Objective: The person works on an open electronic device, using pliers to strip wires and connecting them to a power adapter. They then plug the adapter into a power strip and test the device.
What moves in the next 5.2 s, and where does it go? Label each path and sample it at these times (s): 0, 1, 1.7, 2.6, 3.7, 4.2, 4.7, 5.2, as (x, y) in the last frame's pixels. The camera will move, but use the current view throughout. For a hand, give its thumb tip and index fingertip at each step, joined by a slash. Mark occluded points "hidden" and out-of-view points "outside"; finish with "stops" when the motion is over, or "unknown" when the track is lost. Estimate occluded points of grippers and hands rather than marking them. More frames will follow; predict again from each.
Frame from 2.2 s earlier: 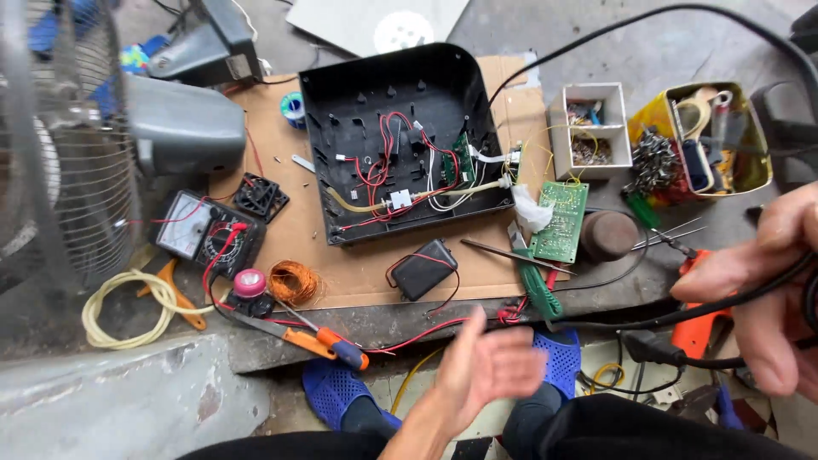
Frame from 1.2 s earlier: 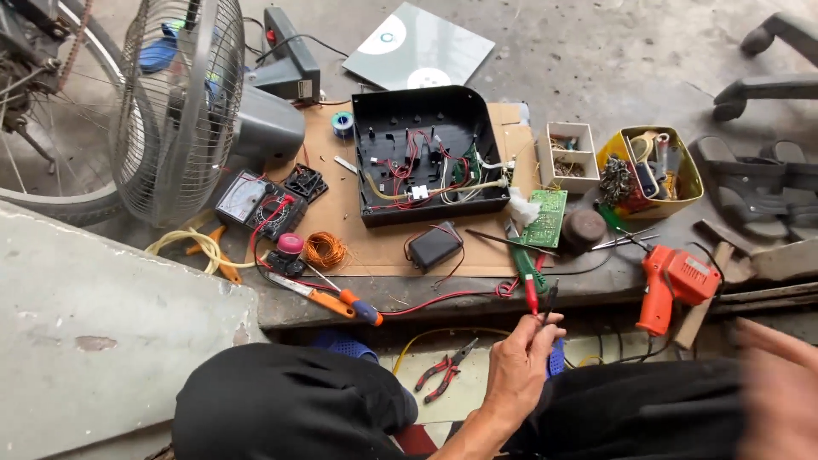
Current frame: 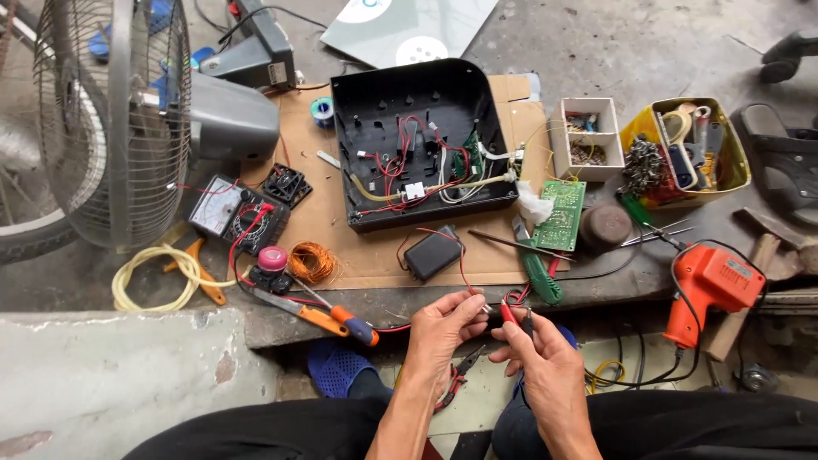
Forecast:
black lead with red and black alligator clips: (513, 317) (500, 333) (495, 320) (488, 320) (487, 322) (487, 322) (486, 322) (481, 328)
right hand: (508, 324)/(504, 313) (490, 341)/(497, 333) (498, 331)/(490, 336) (492, 333)/(489, 338) (489, 336)/(491, 336) (488, 335)/(490, 336) (487, 336)/(488, 336) (480, 341)/(476, 325)

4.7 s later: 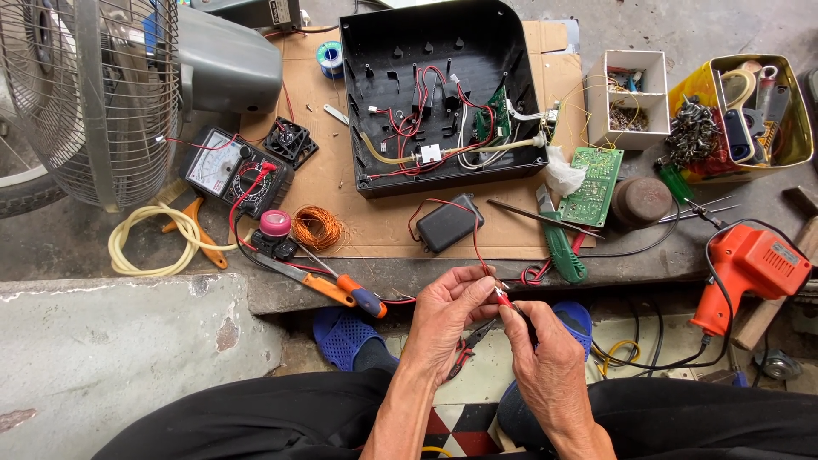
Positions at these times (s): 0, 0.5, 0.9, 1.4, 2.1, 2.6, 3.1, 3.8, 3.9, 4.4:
small black battery pack with red wires: (450, 222) (450, 222) (450, 222) (450, 222) (450, 222) (450, 222) (450, 222) (450, 222) (450, 222) (433, 230)
black lead with red and black alligator clips: (504, 299) (498, 306) (498, 308) (498, 310) (496, 312) (496, 313) (514, 268) (425, 130) (412, 135) (393, 199)
left hand: (491, 282)/(492, 274) (489, 279)/(492, 272) (476, 273)/(479, 267) (487, 279)/(487, 272) (489, 284)/(490, 274) (493, 286)/(493, 277) (480, 271)/(478, 256) (499, 257)/(480, 237) (490, 256)/(473, 240) (468, 255)/(456, 256)
right hand: (505, 315)/(504, 314) (497, 319)/(493, 302) (509, 312)/(508, 296) (502, 313)/(512, 305) (495, 315)/(507, 310) (494, 315)/(506, 312) (513, 267)/(516, 270) (429, 122)/(428, 126) (416, 129)/(418, 131) (394, 197)/(409, 203)

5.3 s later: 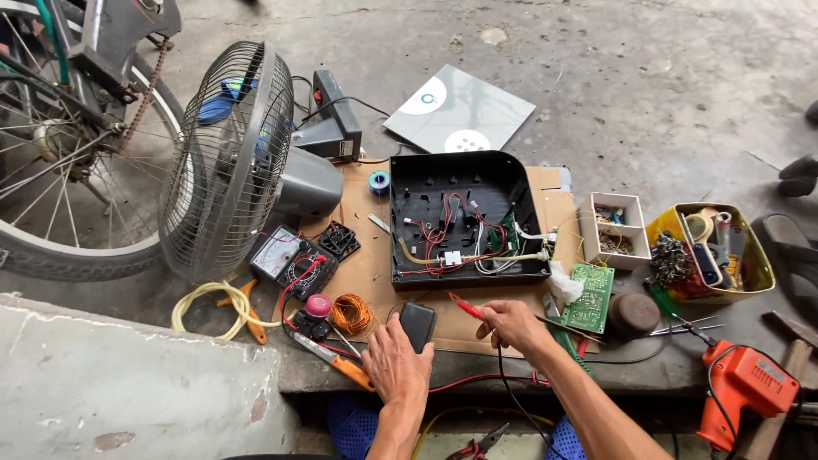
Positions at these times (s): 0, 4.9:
black lead with red and black alligator clips: (470, 309) (433, 283)
right hand: (481, 307)/(472, 319) outside

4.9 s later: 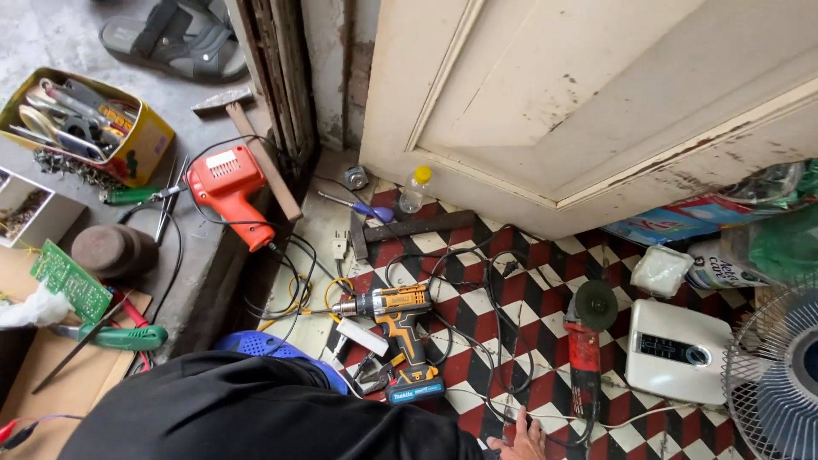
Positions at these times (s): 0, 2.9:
right hand: (488, 433)/(526, 403) outside

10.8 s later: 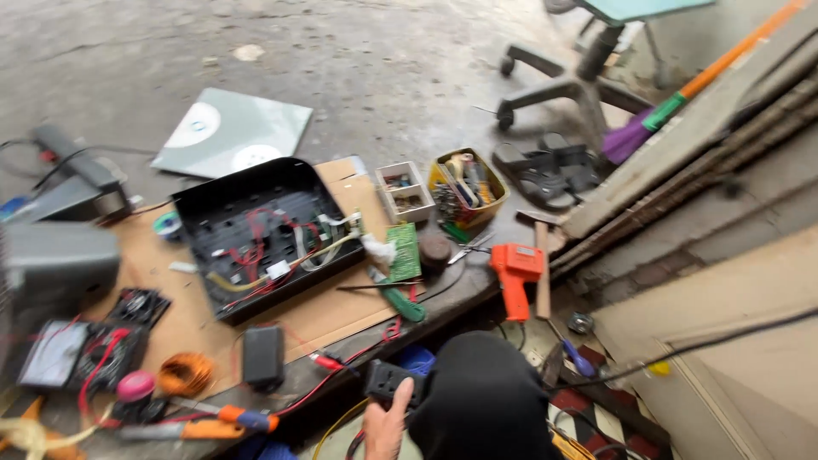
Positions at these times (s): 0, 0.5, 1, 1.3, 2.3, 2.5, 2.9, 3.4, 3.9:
black power strip with red switch: (395, 386) (411, 384) (412, 377) (413, 378) (431, 303) (440, 294) (385, 315) (382, 300) (361, 300)
black power cord with plug: hidden hidden hidden (431, 266) (469, 257) (460, 255) (434, 252) (433, 268) (422, 304)
left hand: (409, 383)/(400, 384) (413, 377)/(410, 383) (405, 366)/(403, 363) (394, 359)/(389, 359) (401, 275)/(393, 289) (411, 271)/(391, 288) (359, 307)/(361, 311) (355, 292)/(334, 301) (399, 298)/(404, 292)

